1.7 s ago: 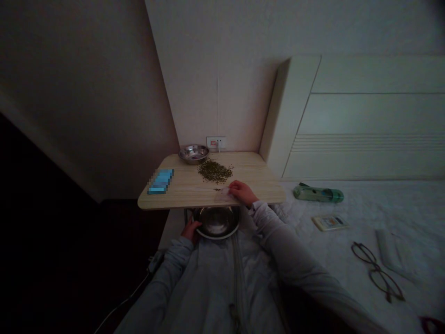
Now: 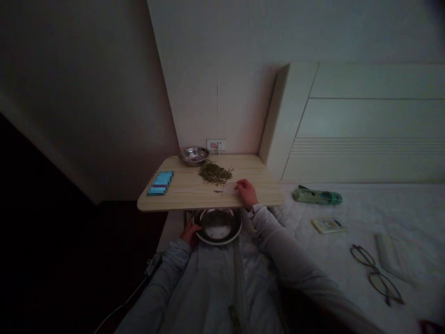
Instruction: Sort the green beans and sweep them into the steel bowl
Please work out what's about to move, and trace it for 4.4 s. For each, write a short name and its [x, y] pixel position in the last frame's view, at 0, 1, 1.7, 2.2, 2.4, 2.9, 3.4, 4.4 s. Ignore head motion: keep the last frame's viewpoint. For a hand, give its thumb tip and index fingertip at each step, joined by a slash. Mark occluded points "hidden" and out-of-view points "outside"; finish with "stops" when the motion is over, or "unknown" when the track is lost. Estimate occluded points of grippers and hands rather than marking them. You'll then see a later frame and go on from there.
clear plastic scraper: [230, 189] [228, 192] [223, 196] [222, 198] [221, 196] [226, 192] [229, 193] [235, 191]
right hand: [238, 187]/[237, 185] [237, 189]/[235, 187] [232, 194]/[229, 191] [230, 196]/[228, 193] [228, 195]/[228, 192] [233, 193]/[230, 189] [235, 192]/[231, 191] [239, 188]/[238, 186]

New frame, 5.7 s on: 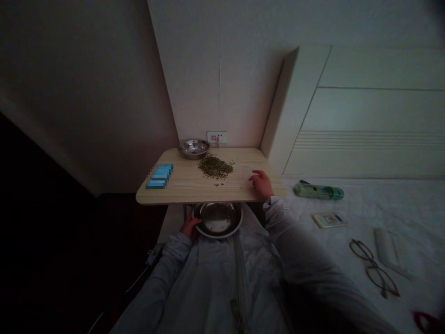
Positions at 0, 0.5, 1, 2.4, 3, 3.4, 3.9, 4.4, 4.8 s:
clear plastic scraper: [245, 173] [250, 187] [245, 190] [229, 195] [232, 188] [238, 175] [239, 168] [243, 173] [235, 165]
right hand: [253, 178]/[251, 172] [257, 186]/[255, 184] [252, 189]/[250, 186] [237, 194]/[233, 191] [239, 187]/[236, 184] [244, 175]/[242, 172] [247, 168]/[243, 164] [252, 174]/[247, 172] [242, 165]/[239, 162]

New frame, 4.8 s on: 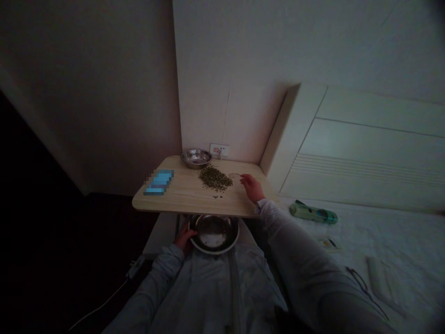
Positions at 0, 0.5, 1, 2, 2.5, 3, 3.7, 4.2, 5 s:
clear plastic scraper: [236, 179] [227, 187] [224, 190] [223, 191] [222, 192] [221, 194] stops
right hand: [243, 180]/[240, 177] [232, 190]/[232, 184] [231, 191]/[229, 185] [231, 192]/[227, 187] [230, 193]/[226, 187] [230, 193]/[226, 188] [228, 194]/[226, 190] stops

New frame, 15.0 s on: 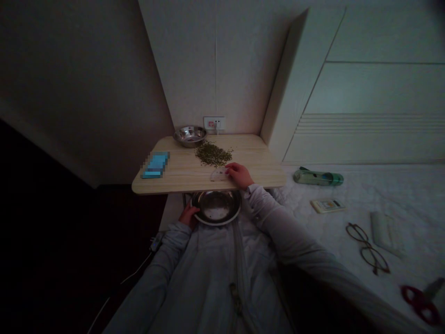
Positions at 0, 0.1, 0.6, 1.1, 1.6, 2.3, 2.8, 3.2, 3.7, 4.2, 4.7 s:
clear plastic scraper: [218, 173] [218, 174] [218, 174] [218, 175] [218, 175] [219, 175] [228, 167] [226, 168] [226, 169] [224, 170] [224, 171]
right hand: [229, 171]/[224, 169] [229, 171]/[224, 169] [228, 171]/[223, 169] [228, 172]/[223, 170] [227, 172]/[223, 170] [228, 173]/[223, 171] [235, 165]/[233, 161] [234, 166]/[231, 162] stops

